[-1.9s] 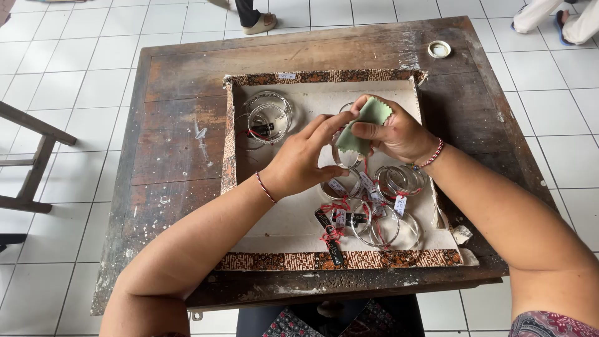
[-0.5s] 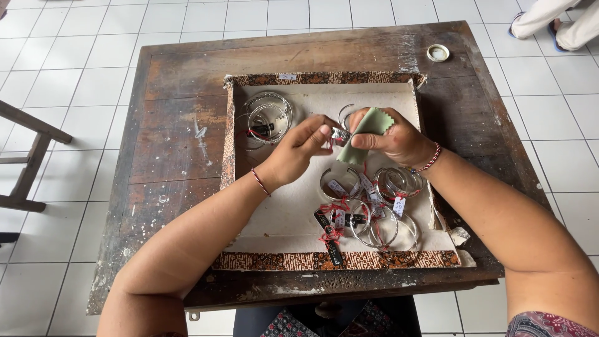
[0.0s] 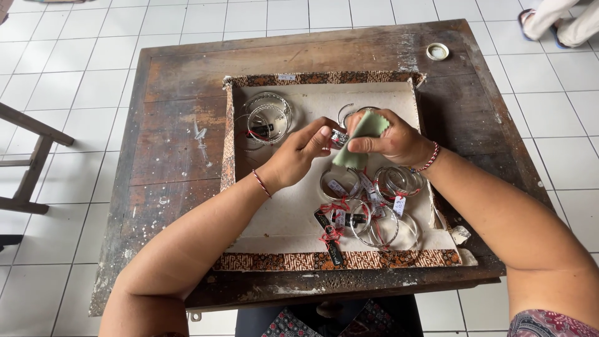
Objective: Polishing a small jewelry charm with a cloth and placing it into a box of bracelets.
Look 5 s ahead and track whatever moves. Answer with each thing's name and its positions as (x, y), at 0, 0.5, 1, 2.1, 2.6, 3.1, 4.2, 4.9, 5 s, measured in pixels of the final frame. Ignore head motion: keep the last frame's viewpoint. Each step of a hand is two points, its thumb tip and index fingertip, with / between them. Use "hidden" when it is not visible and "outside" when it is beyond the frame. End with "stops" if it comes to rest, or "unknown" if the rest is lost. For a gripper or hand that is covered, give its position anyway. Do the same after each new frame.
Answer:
green polishing cloth: (363, 136) (366, 137) (363, 138) (362, 144) (368, 109) (357, 125) (353, 146) (358, 148) (357, 149)
left hand: (328, 127)/(341, 130) (330, 130)/(340, 135) (329, 129)/(342, 135) (330, 132)/(331, 150) (331, 135)/(328, 153) (330, 129)/(319, 145) (329, 131)/(327, 142) stops
right hand: (347, 140)/(351, 142) (352, 150)/(350, 143) (349, 147)/(353, 152) (348, 152)/(361, 150) (357, 108)/(357, 111) (369, 134)/(345, 117) (349, 136)/(352, 142) (357, 137)/(362, 146) (353, 141)/(359, 147)

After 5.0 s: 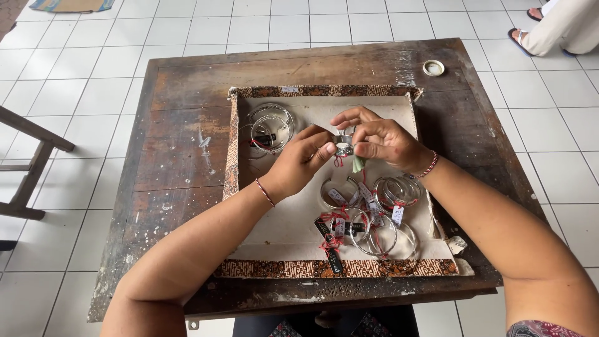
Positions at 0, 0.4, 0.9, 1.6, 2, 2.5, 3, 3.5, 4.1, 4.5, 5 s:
right hand: (354, 151)/(359, 157) (349, 150)/(354, 157) (345, 158)/(353, 163) (351, 150)/(358, 159) (350, 158)/(354, 160) (348, 158)/(353, 161) (345, 159)/(352, 163) (345, 159)/(353, 163) (349, 150)/(353, 159) (347, 156)/(351, 163) (345, 157)/(352, 162)

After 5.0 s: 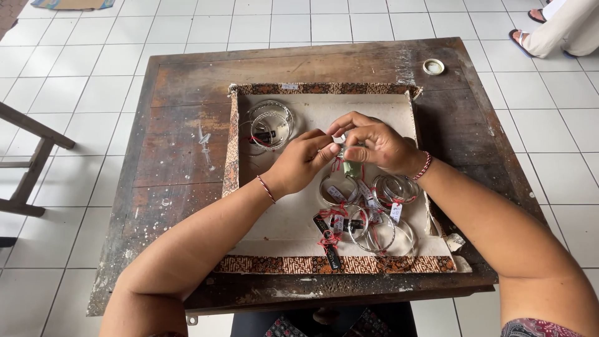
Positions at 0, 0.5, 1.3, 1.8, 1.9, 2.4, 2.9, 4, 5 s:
left hand: (336, 146)/(326, 159) (338, 150)/(329, 161) (332, 137)/(324, 158) (332, 138)/(326, 159) (332, 139)/(326, 159) (334, 139)/(326, 157) (342, 153)/(336, 138) (335, 146)/(335, 156) (338, 149)/(333, 158)
right hand: (343, 155)/(351, 160) (341, 159)/(351, 163) (354, 147)/(355, 154) (356, 145)/(357, 155) (356, 145)/(357, 154) (354, 150)/(357, 158) (345, 148)/(350, 153) (349, 146)/(355, 155) (344, 152)/(351, 158)

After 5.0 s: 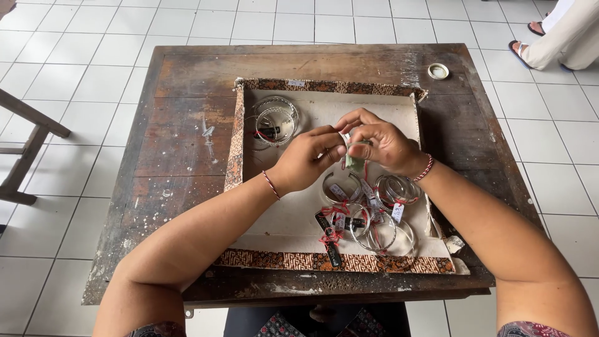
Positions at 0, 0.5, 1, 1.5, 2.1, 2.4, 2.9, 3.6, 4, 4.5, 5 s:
green polishing cloth: (354, 157) (354, 157) (355, 148) (353, 148) (344, 156) (351, 148) (346, 151) (356, 145) (353, 148) stops
left hand: (344, 147)/(338, 155) (341, 147)/(338, 158) (337, 140)/(335, 151) (339, 140)/(336, 153) (342, 151)/(340, 155) (335, 140)/(333, 150) (338, 149)/(340, 147) (334, 137)/(334, 153) (335, 139)/(332, 155) (339, 142)/(329, 158) (340, 146)/(337, 158)
right hand: (350, 150)/(356, 156) (348, 146)/(358, 157) (361, 141)/(361, 152) (359, 142)/(358, 153) (349, 152)/(355, 160) (357, 140)/(358, 152) (350, 148)/(353, 158) (359, 140)/(361, 155) (355, 142)/(359, 155) (362, 144)/(355, 153) (356, 149)/(362, 157)

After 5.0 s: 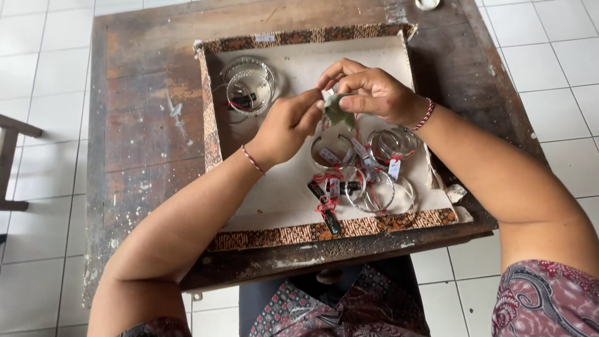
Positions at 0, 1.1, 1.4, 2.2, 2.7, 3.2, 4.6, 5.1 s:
green polishing cloth: (337, 110) (338, 102) (330, 111) (336, 102) (333, 109) (329, 112) (335, 101) (338, 95)
left hand: (322, 105)/(322, 119) (320, 100)/(321, 118) (324, 109)/(323, 122) (320, 101)/(316, 120) (321, 104)/(317, 119) (323, 108)/(317, 112) (318, 93)/(317, 85) (317, 91)/(314, 87)
right hand: (340, 106)/(349, 113) (342, 94)/(346, 108) (332, 109)/(341, 121) (341, 99)/(341, 112) (334, 106)/(345, 112) (328, 117)/(335, 112) (331, 101)/(343, 106) (332, 95)/(345, 106)

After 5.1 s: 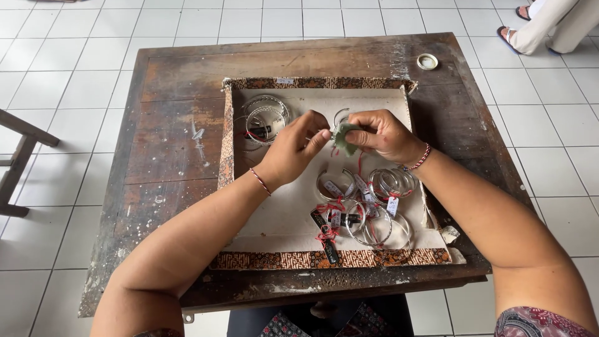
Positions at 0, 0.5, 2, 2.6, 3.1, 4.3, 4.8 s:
green polishing cloth: (346, 137) (348, 136) (349, 135) (343, 148) (345, 145) (351, 141) (355, 113)
left hand: (328, 132)/(326, 128) (330, 135)/(324, 127) (327, 139)/(319, 145) (335, 147)/(325, 144) (334, 145)/(325, 142) (325, 130)/(322, 145) (318, 122)/(313, 140)
right hand: (341, 136)/(352, 147) (342, 137)/(352, 144) (342, 141)/(344, 139) (339, 154)/(349, 150) (338, 155)/(349, 154) (352, 145)/(353, 144) (387, 104)/(345, 124)

